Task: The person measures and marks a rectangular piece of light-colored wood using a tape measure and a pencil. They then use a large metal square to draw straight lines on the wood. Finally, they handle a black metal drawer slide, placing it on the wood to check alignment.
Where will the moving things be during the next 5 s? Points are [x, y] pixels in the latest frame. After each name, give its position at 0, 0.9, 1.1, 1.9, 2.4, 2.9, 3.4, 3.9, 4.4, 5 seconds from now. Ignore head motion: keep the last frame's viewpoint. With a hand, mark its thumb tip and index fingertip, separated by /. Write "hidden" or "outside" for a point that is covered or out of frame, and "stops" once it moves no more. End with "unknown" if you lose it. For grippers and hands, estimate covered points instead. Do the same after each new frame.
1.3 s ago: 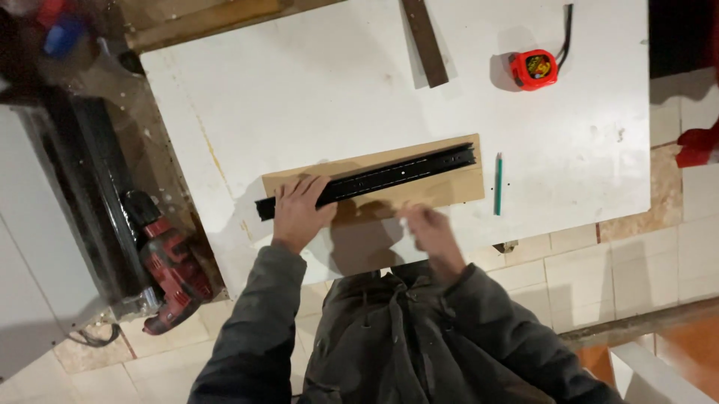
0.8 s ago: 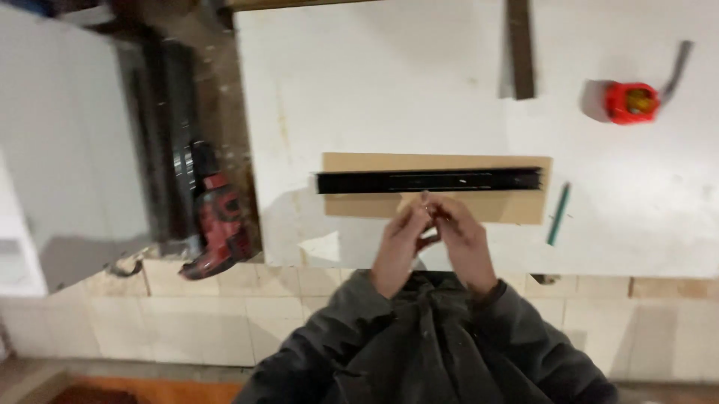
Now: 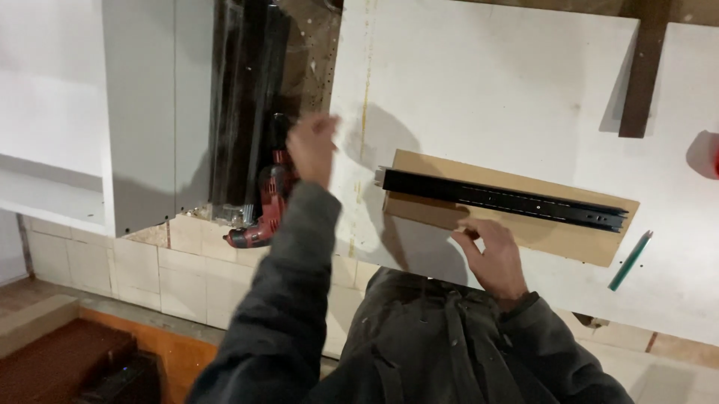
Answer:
black metal drawer slide (outer channel): [502, 200] [506, 193] [506, 195] [494, 245] [483, 241] [481, 223] [433, 214] [379, 206] [360, 200] [352, 202]
narrow black inner slide rail: hidden hidden hidden hidden hidden [428, 104] [622, 187] [583, 227] [660, 249] outside
left hand: [333, 120]/[334, 119] [442, 222]/[442, 224] [439, 204]/[446, 203] [425, 186]/[429, 171] [435, 168]/[447, 175] [478, 183]/[498, 196] [466, 204]/[448, 194] [418, 201]/[394, 193] [365, 193]/[341, 190] [332, 195]/[317, 185]
right hand: [454, 237]/[461, 223] [533, 213]/[552, 182] [531, 217]/[544, 187] [526, 279]/[516, 278] [505, 280]/[504, 283] [493, 250]/[487, 267] [631, 200]/[579, 191] [652, 227]/[617, 247] outside [649, 259]/[670, 252]

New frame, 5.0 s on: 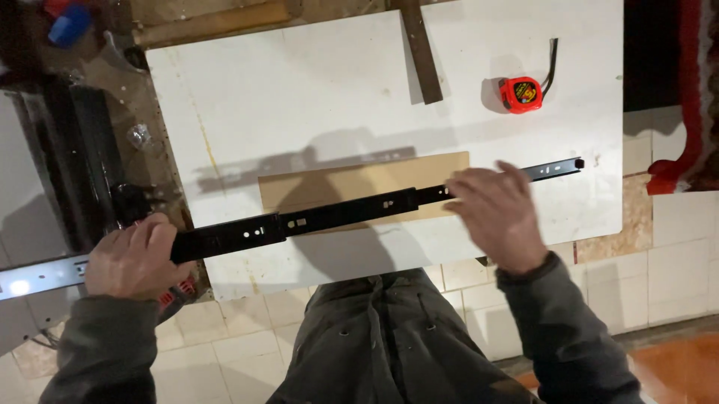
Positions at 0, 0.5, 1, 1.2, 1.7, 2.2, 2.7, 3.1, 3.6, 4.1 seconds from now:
black metal drawer slide (outer channel): [185, 246] [168, 251] [168, 243] [160, 257] [148, 270] [180, 239] [262, 263] [248, 284] [278, 267] [110, 198]
narrow black inner slide rail: [494, 182] [460, 194] [444, 191] [443, 188] [434, 179] [371, 180] [369, 186] stops
left hand: [186, 245]/[162, 241] [180, 238]/[149, 244] [185, 235]/[155, 234] [171, 256]/[142, 252] [148, 295]/[103, 290] [177, 279]/[156, 283] [268, 289]/[251, 291] [291, 271]/[269, 270] [286, 268]/[294, 266] [134, 231]/[95, 225]
right hand: [454, 198]/[459, 187] [420, 205]/[409, 192] [418, 194]/[412, 187] [439, 187]/[432, 181] [430, 185]/[415, 176] [361, 180]/[354, 170] [373, 129]/[340, 107] [310, 214]/[290, 184] [316, 197]/[311, 204] [270, 198]/[280, 182]

